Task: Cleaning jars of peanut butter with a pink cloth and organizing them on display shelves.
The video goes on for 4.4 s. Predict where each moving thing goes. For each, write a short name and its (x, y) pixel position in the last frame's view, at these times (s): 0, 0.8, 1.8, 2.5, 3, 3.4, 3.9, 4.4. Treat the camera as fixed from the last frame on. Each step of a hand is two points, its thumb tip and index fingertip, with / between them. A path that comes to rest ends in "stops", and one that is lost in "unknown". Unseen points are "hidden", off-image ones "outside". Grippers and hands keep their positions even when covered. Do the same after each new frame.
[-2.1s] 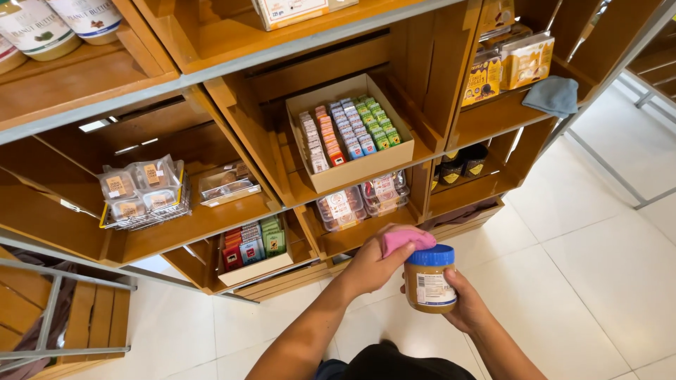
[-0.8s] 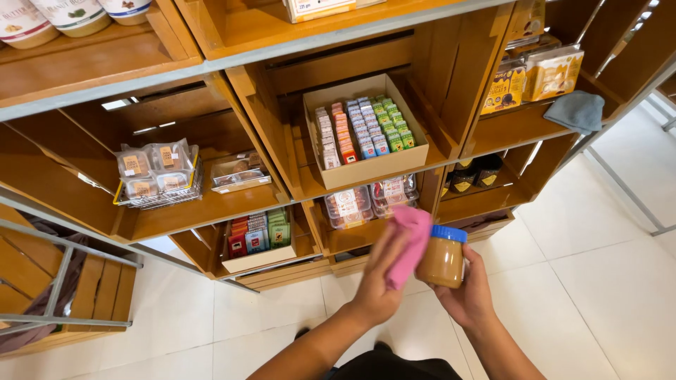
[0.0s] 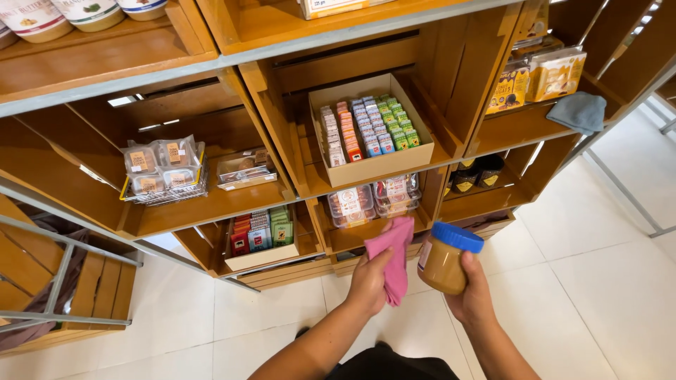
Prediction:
pink cloth: (393, 256) (236, 209) outside outside outside outside outside (5, 53)
blue-lidded peanut butter jar: (448, 258) (295, 162) outside outside outside outside outside hidden
left hand: (392, 251)/(394, 225) (229, 204)/(233, 157) outside outside outside outside outside outside
right hand: (468, 252)/(442, 238) (260, 207)/(320, 116) outside outside outside outside outside unknown

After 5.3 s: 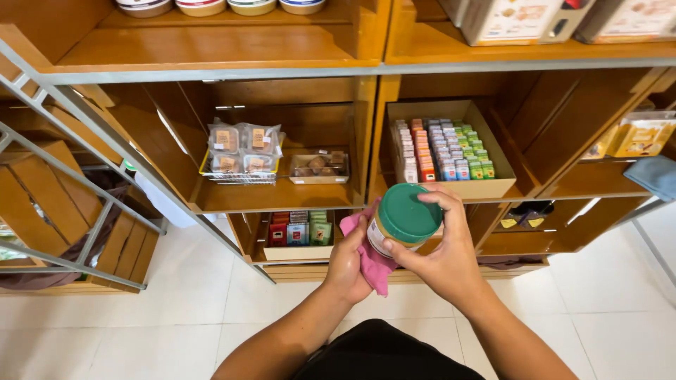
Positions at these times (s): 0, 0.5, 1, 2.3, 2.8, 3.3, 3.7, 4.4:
pink cloth: (369, 253) (414, 287) (388, 238) (491, 259) (449, 272) (451, 260) (450, 252) (443, 275)
green-lidded peanut butter jar: (405, 220) (455, 258) (436, 260) (482, 282) (494, 268) (489, 254) (487, 257) (486, 240)
left hand: (360, 217)/(380, 205) (407, 251)/(423, 243) (395, 238)/(397, 223) (473, 286)/(491, 259) (448, 259)/(458, 251) (448, 254)/(454, 237) (458, 255)/(457, 237) (436, 241)/(456, 234)
right hand: (388, 246)/(424, 198) (439, 287)/(466, 227) (420, 285)/(445, 233) (483, 273)/(467, 254) (486, 283)/(498, 245) (478, 274)/(502, 235) (500, 261)/(489, 241) (471, 269)/(506, 208)

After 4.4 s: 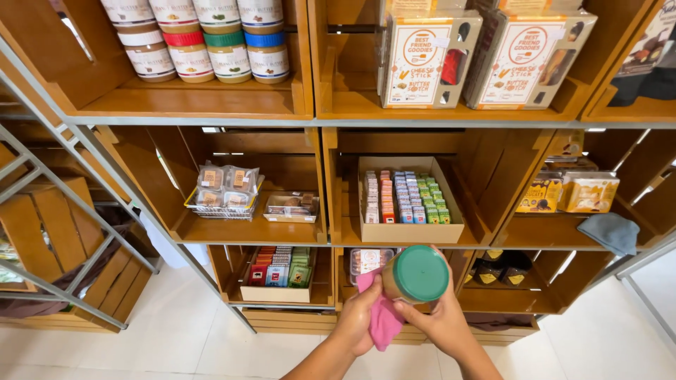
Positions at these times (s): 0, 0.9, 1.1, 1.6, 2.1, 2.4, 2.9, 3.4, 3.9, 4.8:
pink cloth: (380, 311) (190, 144) (170, 110) (165, 87) (166, 90) (160, 92) (163, 91) (207, 127) (319, 206) (445, 246)
green-lidded peanut butter jar: (414, 277) (254, 87) (244, 57) (265, 67) (272, 72) stops
green-lidded peanut butter jar: (217, 13) (217, 13) (217, 13) (217, 13) (217, 13) outside outside (223, 79) (375, 213) (426, 291)
left hand: (375, 277)/(396, 273) (194, 142)/(188, 121) (175, 108)/(171, 86) (170, 86)/(174, 69) (169, 91)/(173, 74) (161, 89)/(168, 74) (162, 88)/(167, 72) (183, 100)/(214, 82) (319, 198)/(337, 185) (433, 275)/(436, 253)
right hand: (397, 303)/(434, 249) (232, 123)/(276, 55) (228, 86)/(268, 15) (251, 83)/(283, 27) outside (211, 18)/outside (192, 9)/outside (205, 101)/(238, 70) (338, 230)/(381, 186) (410, 295)/(425, 260)

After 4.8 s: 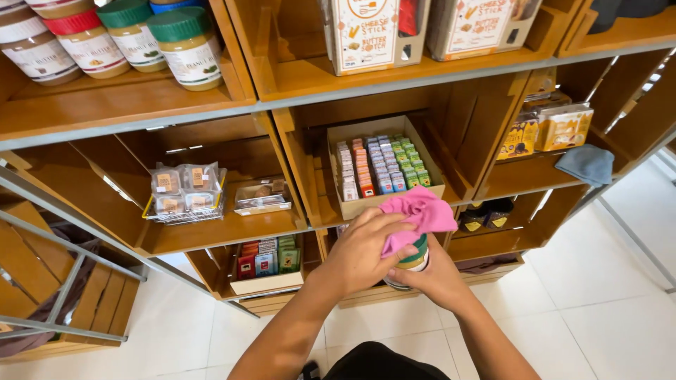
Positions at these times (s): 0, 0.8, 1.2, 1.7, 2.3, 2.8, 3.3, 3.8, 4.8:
pink cloth: (419, 216) (398, 249) (416, 256) (420, 246) (365, 223) (363, 224) (336, 211) (359, 233) (386, 224)
green-lidded peanut butter jar: (408, 261) (439, 275) (435, 283) (428, 268) (393, 250) (379, 252) (377, 248) (398, 226) (421, 235)
left hand: (411, 250)/(411, 226) (396, 219)/(400, 222) (431, 244)/(414, 208) (423, 250)/(418, 234) (347, 237)/(375, 212) (360, 239)/(368, 213) (335, 228)/(342, 204) (354, 256)/(359, 228) (385, 240)/(388, 210)
right hand: (391, 271)/(403, 230) (429, 307)/(437, 254) (424, 308)/(431, 253) (415, 291)/(421, 249) (376, 273)/(390, 233) (360, 274)/(375, 233) (365, 262)/(374, 231) (388, 233)/(382, 218) (438, 224)/(415, 216)

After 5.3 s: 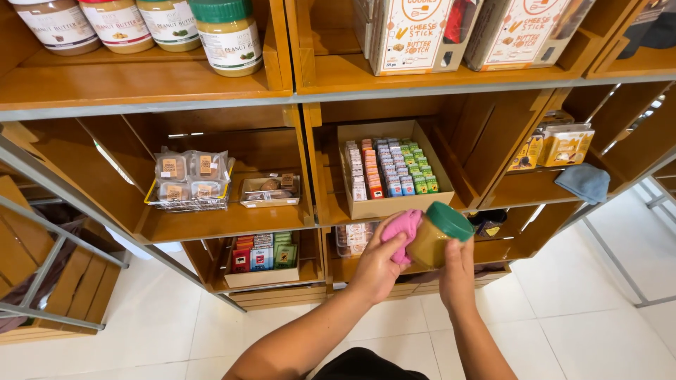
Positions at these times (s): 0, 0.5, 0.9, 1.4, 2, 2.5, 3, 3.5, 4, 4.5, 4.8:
pink cloth: (401, 232) (428, 233) (396, 242) (381, 228) (355, 224) (274, 210) (164, 112) (168, 20) (179, 11) (123, 11) (54, 14)
green-lidded peanut butter jar: (438, 235) (453, 245) (433, 240) (420, 230) (409, 222) (331, 188) (208, 53) outside outside outside outside
green-lidded peanut butter jar: (171, 22) (171, 22) (171, 22) (171, 22) (171, 22) (171, 22) (171, 22) (171, 22) (171, 22) (171, 22) (136, 9)
left hand: (404, 236)/(408, 215) (428, 248)/(433, 217) (391, 233)/(406, 217) (386, 239)/(385, 215) (351, 224)/(361, 203) (259, 206)/(275, 176) (185, 131)/(149, 93) (186, 40)/outside (193, 32)/outside (139, 28)/outside (73, 30)/outside
right hand: (458, 241)/(458, 219) (470, 240)/(452, 221) (456, 245)/(447, 212) (406, 242)/(440, 207) (407, 232)/(421, 196) (325, 214)/(348, 152) (198, 80)/outside outside outside outside (121, 27)/outside

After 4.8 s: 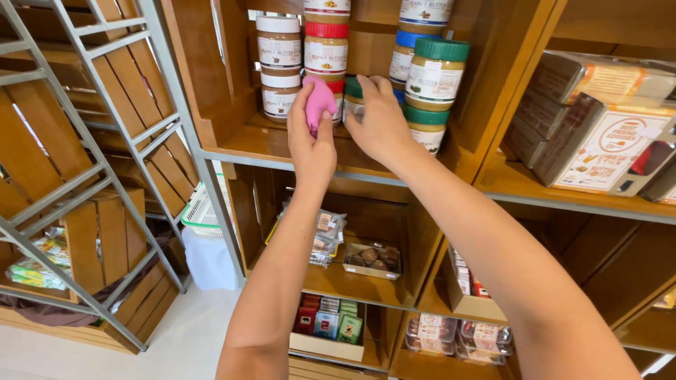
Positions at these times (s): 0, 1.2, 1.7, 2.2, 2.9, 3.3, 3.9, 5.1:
pink cloth: (319, 101) (309, 125) (387, 282) (413, 296) (496, 346) (519, 367) (478, 362) (267, 313)
green-lidded peanut butter jar: (356, 100) (374, 130) (409, 320) (449, 334) (490, 374) outside (470, 371) (300, 318)
left hand: (325, 113)/(309, 84) (317, 143)/(302, 117) (377, 277)/(397, 268) (414, 310)/(417, 286) (506, 374)/(511, 349) outside/(530, 362) (480, 376)/(476, 346) (266, 301)/(288, 293)
right hand: (349, 114)/(363, 72) (347, 151)/(385, 140) (383, 340)/(433, 290) (430, 346)/(460, 310) outside/(482, 325) outside/(484, 338) outside/(459, 333) (273, 330)/(311, 291)

